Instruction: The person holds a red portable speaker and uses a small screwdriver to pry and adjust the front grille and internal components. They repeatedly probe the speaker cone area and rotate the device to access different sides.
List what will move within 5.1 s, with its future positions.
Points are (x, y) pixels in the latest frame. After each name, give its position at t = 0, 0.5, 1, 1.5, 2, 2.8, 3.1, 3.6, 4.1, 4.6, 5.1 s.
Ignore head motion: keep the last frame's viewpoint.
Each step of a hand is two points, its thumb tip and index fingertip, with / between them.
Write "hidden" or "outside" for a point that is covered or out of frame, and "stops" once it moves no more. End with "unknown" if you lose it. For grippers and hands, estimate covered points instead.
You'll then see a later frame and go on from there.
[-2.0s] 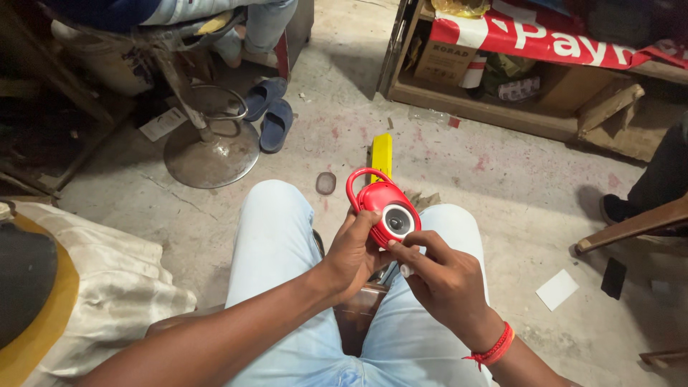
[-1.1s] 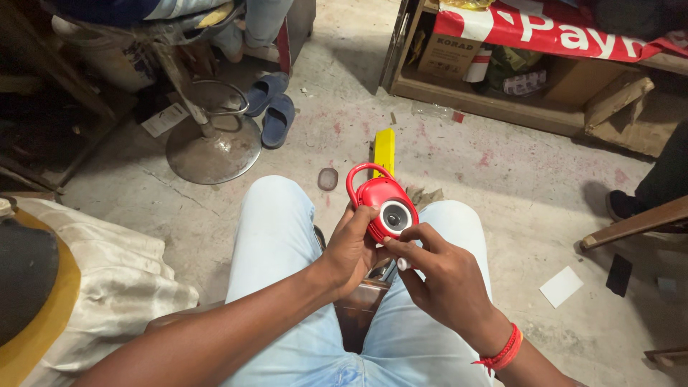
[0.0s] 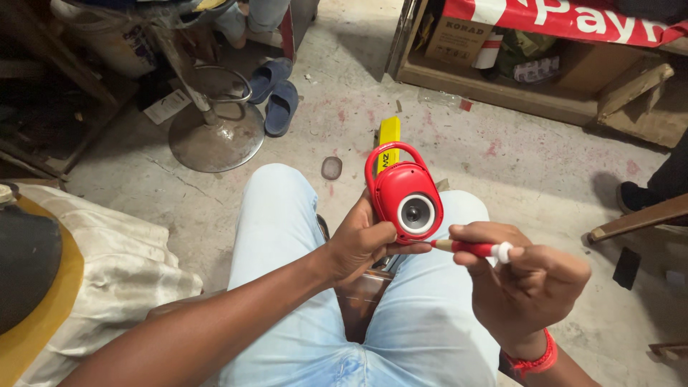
red portable speaker: (404, 197) (409, 200) (411, 201) (414, 204) (416, 206) (408, 202) stops
small red screwdriver with white cap: (467, 247) (458, 254) (457, 254) (458, 256) (458, 257) (437, 248) (438, 244) (439, 243) (432, 243) (437, 240) (443, 239)
left hand: (402, 229)/(411, 186) (406, 233)/(417, 189) (409, 232)/(423, 197) (413, 233)/(425, 201) (412, 238)/(422, 195) (396, 214)/(411, 188) stops
right hand: (468, 250)/(523, 250) (453, 255)/(504, 260) (453, 257)/(496, 256) (445, 259)/(496, 258) (442, 259)/(492, 259) (435, 253)/(462, 241) (431, 255)/(465, 239) (429, 251)/(463, 235) (430, 252)/(451, 236) (442, 247)/(464, 232) (444, 251)/(471, 235)

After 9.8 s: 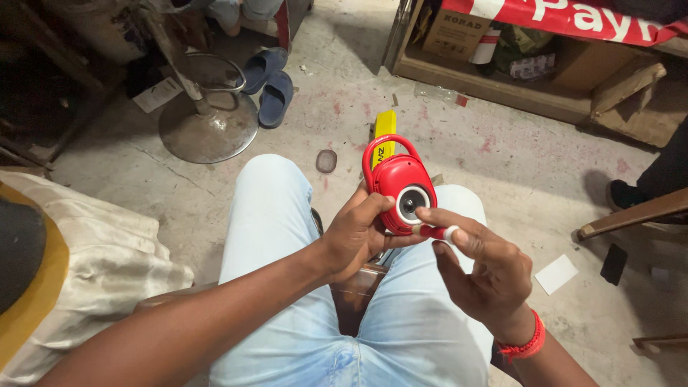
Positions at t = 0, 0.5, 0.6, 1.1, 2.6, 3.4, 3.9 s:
red portable speaker: (401, 188) (402, 190) (402, 190) (398, 190) (404, 198) (398, 198) (346, 120)
small red screwdriver with white cap: (432, 231) (437, 231) (438, 230) (474, 236) (432, 242) (428, 236) (464, 158)
left hand: (390, 198)/(403, 177) (392, 199)/(403, 177) (391, 199)/(402, 177) (374, 180)/(407, 180) (385, 189)/(407, 186) (380, 187)/(401, 185) (320, 103)/(347, 114)
right hand: (430, 245)/(458, 225) (431, 239)/(460, 224) (432, 236)/(464, 222) (485, 244)/(538, 240) (426, 248)/(451, 232) (425, 242)/(461, 237) (469, 157)/(500, 140)

